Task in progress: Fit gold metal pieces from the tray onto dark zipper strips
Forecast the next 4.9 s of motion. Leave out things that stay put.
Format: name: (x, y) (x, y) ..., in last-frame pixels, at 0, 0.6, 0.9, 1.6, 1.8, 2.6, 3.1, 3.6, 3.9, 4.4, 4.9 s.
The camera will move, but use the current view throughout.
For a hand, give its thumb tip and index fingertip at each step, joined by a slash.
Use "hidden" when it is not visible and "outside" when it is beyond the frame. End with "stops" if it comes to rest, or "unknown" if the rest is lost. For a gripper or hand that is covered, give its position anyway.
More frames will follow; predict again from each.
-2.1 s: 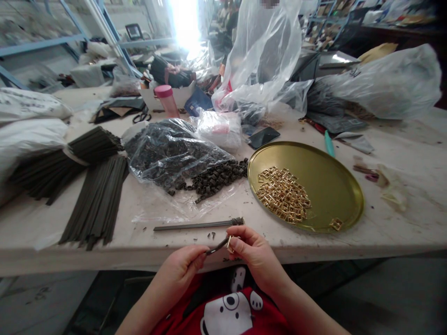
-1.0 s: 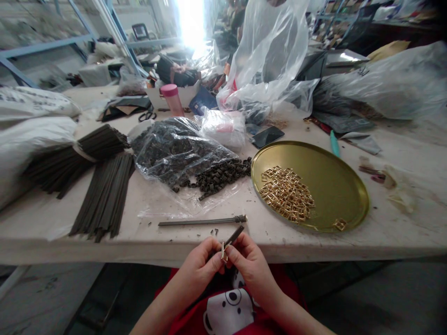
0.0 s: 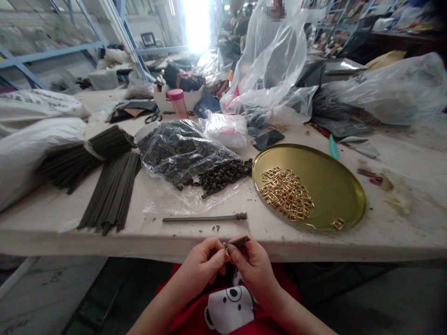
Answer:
dark strip: (235, 243) (225, 252) (225, 253) (227, 247) (227, 242) (230, 252) (231, 250) (232, 252) (233, 249) (229, 258) (226, 253)
left hand: (230, 251)/(222, 264) (224, 252)/(216, 262) (223, 252)/(216, 263) (226, 248)/(220, 257) (224, 248)/(218, 256) (230, 247)/(225, 257) (229, 247)/(225, 257) (232, 249)/(229, 259) (236, 253)/(239, 256) (233, 263)/(232, 267) (231, 252)/(232, 250)
right hand: (229, 247)/(229, 252) (233, 249)/(223, 249) (227, 251)/(227, 256) (230, 251)/(238, 253) (230, 245)/(234, 242) (232, 244)/(230, 247) (231, 248)/(232, 251) (233, 241)/(234, 246) (233, 251)/(228, 240) (238, 249)/(228, 238) (235, 246)/(225, 227)

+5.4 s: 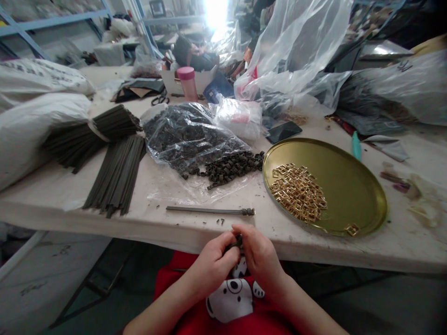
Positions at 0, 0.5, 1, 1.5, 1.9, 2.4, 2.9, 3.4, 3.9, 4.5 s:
dark strip: (237, 244) (235, 253) (236, 264) (238, 252) (236, 253) (231, 237) (227, 229) (229, 222) (225, 230) (229, 240)
small dark loop: hidden hidden hidden hidden hidden hidden (243, 173) (234, 220) (229, 227) (232, 238)
left hand: (238, 250)/(245, 253) (235, 263)/(238, 263) (235, 280)/(240, 278) (241, 255)/(241, 253) (238, 256)/(252, 255) (236, 239)/(240, 246) (230, 232)/(234, 239) (232, 225)/(234, 235) (231, 234)/(235, 240) (232, 243)/(231, 253)
right hand: (243, 240)/(231, 230) (244, 252)/(234, 249) (242, 258)/(239, 260) (244, 246)/(245, 246) (240, 243)/(243, 241) (246, 198)/(245, 202) (241, 175)/(240, 174) (238, 227)/(235, 227) (233, 231)/(229, 231) (235, 235)/(235, 243)

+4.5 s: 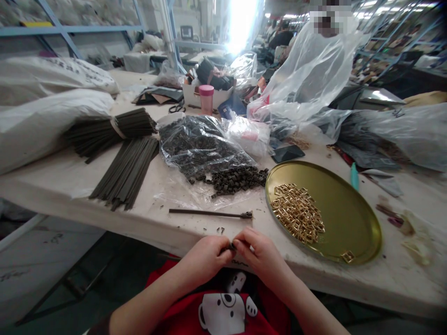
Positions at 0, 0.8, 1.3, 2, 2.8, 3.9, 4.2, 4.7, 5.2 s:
dark strip: (230, 248) (231, 253) (226, 256) (236, 241) (236, 239) (232, 256) (234, 258) (234, 260) (233, 266)
small dark loop: (233, 247) hidden hidden (239, 239) (239, 236) (241, 249) (241, 252) (239, 256) (238, 261)
left hand: (233, 251)/(230, 261) (232, 259)/(232, 265) (231, 260)/(233, 262) (235, 246)/(242, 236) (238, 243)/(239, 248) (236, 260)/(240, 254) (240, 264)/(235, 262) (234, 261)/(231, 268) (231, 277)/(231, 278)
right hand: (236, 243)/(236, 251) (235, 258)/(231, 257) (235, 258)/(232, 259) (249, 244)/(245, 247) (240, 242)/(237, 243) (242, 253)/(239, 244) (246, 253)/(242, 245) (240, 258)/(232, 258) (236, 270)/(235, 274)

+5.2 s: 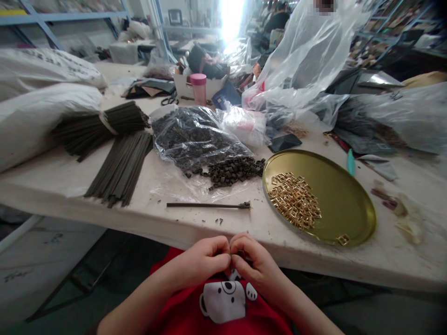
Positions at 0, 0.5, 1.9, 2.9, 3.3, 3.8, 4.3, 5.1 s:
dark strip: (231, 254) (231, 256) (230, 259) (229, 275) (229, 269) (202, 227) (205, 215) (235, 253)
left hand: (229, 264)/(229, 265) (230, 261)/(230, 259) (231, 265)/(238, 261) (229, 280)/(225, 296) (235, 280)/(237, 291) (222, 231)/(221, 225) (224, 217)/(223, 218) (235, 250)/(228, 262)
right hand: (235, 257)/(234, 261) (239, 250)/(240, 255) (235, 260)/(239, 265) (235, 271)/(235, 279) (234, 268)/(228, 271) (243, 223)/(238, 218) (231, 220)/(230, 219) (240, 254)/(243, 255)

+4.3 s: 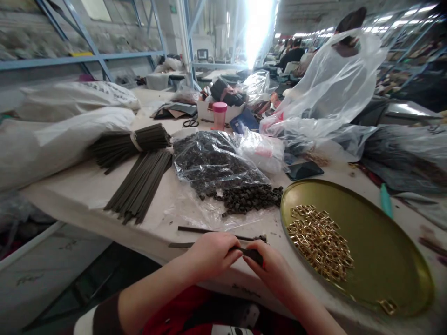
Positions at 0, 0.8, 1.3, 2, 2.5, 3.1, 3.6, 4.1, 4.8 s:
dark strip: (218, 248) (253, 309) (223, 234) stops
gold buckle: hidden outside (267, 248) stops
dark strip: hidden hidden hidden hidden (202, 240) outside (214, 334) (218, 297) (214, 304)
left hand: (239, 254)/(237, 254) (255, 308)/(245, 322) (221, 233)/(224, 227) unknown
right hand: (246, 257)/(245, 255) (261, 314)/(262, 314) (267, 253)/(270, 236) (269, 257)/(271, 243) (285, 255)/(274, 240) (263, 279)/(263, 295) (258, 266)/(259, 264) (256, 283)/(255, 276) (263, 285)/(262, 310)

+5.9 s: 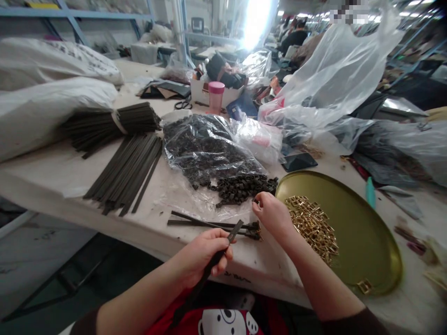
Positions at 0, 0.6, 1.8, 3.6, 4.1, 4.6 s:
dark strip: (208, 268) (221, 291) (223, 289) (236, 260) (244, 272) (230, 258)
left hand: (232, 247)/(231, 246) (249, 267)/(243, 276) (245, 269)/(247, 280) (242, 253)/(237, 264) (256, 271)/(246, 279) (241, 260)/(237, 259)
right hand: (255, 205)/(255, 205) (261, 247)/(259, 252) (264, 257)/(256, 252) (290, 200)/(291, 201) (280, 202)/(283, 197) (263, 228)/(262, 240)

